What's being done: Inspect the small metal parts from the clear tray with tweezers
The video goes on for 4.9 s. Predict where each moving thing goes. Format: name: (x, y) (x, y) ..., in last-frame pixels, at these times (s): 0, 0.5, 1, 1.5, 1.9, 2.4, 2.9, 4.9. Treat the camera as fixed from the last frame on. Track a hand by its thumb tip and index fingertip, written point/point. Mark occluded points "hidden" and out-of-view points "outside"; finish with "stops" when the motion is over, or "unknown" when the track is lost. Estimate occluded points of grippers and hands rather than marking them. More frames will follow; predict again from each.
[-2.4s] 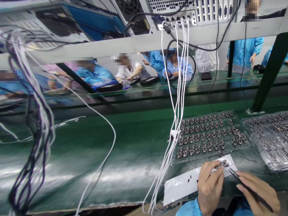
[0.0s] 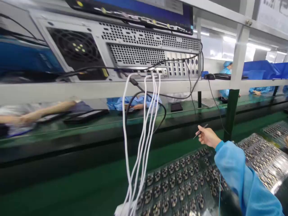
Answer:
black tweezers: (201, 131) (247, 213) outside outside outside outside outside outside
right hand: (198, 124)/(196, 133) outside/(245, 209) outside outside outside outside outside outside

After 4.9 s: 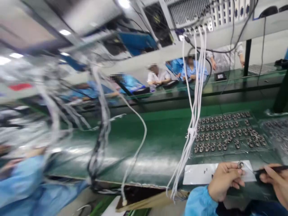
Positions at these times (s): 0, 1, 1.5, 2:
black tweezers: (270, 170) (261, 167) (260, 168) (259, 169)
right hand: (268, 171)/(267, 170) (251, 166)/(253, 168) (250, 166)/(252, 169) (249, 167)/(250, 169)

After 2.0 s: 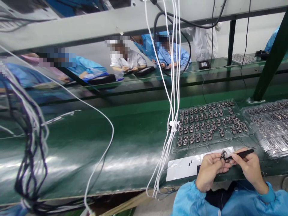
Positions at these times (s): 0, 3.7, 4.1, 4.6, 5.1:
black tweezers: (241, 155) (254, 63) (241, 101) (221, 158) (220, 156)
left hand: (229, 160)/(229, 157) (204, 166)/(206, 157) (199, 171)/(201, 165) (212, 184)/(215, 173) (213, 183)/(214, 172)
right hand: (232, 154)/(233, 156) (255, 56)/(250, 62) outside (214, 164)/(217, 162) (213, 163)/(217, 161)

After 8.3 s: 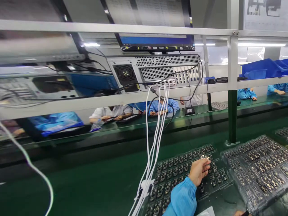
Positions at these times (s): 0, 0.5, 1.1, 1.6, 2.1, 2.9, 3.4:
black tweezers: hidden hidden (229, 213) (219, 206) (219, 206) (219, 208) (219, 209)
small metal part: (205, 158) (189, 186) (192, 211) outside outside stops
left hand: (208, 158)/(208, 161) (191, 187)/(191, 184) (195, 215)/(192, 213) outside/(204, 214) outside (205, 215)/outside outside

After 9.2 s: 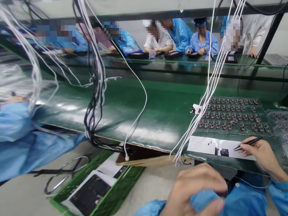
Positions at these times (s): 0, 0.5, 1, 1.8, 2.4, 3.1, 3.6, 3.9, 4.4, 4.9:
black tweezers: (248, 143) (238, 143) (237, 140) (236, 141) (223, 136) (220, 136) (234, 140) stops
right hand: (241, 144)/(242, 143) (233, 144)/(235, 143) (231, 142)/(234, 141) (230, 141)/(233, 143) (217, 135)/(220, 138) (214, 136)/(217, 138) (228, 142)/(231, 142) stops

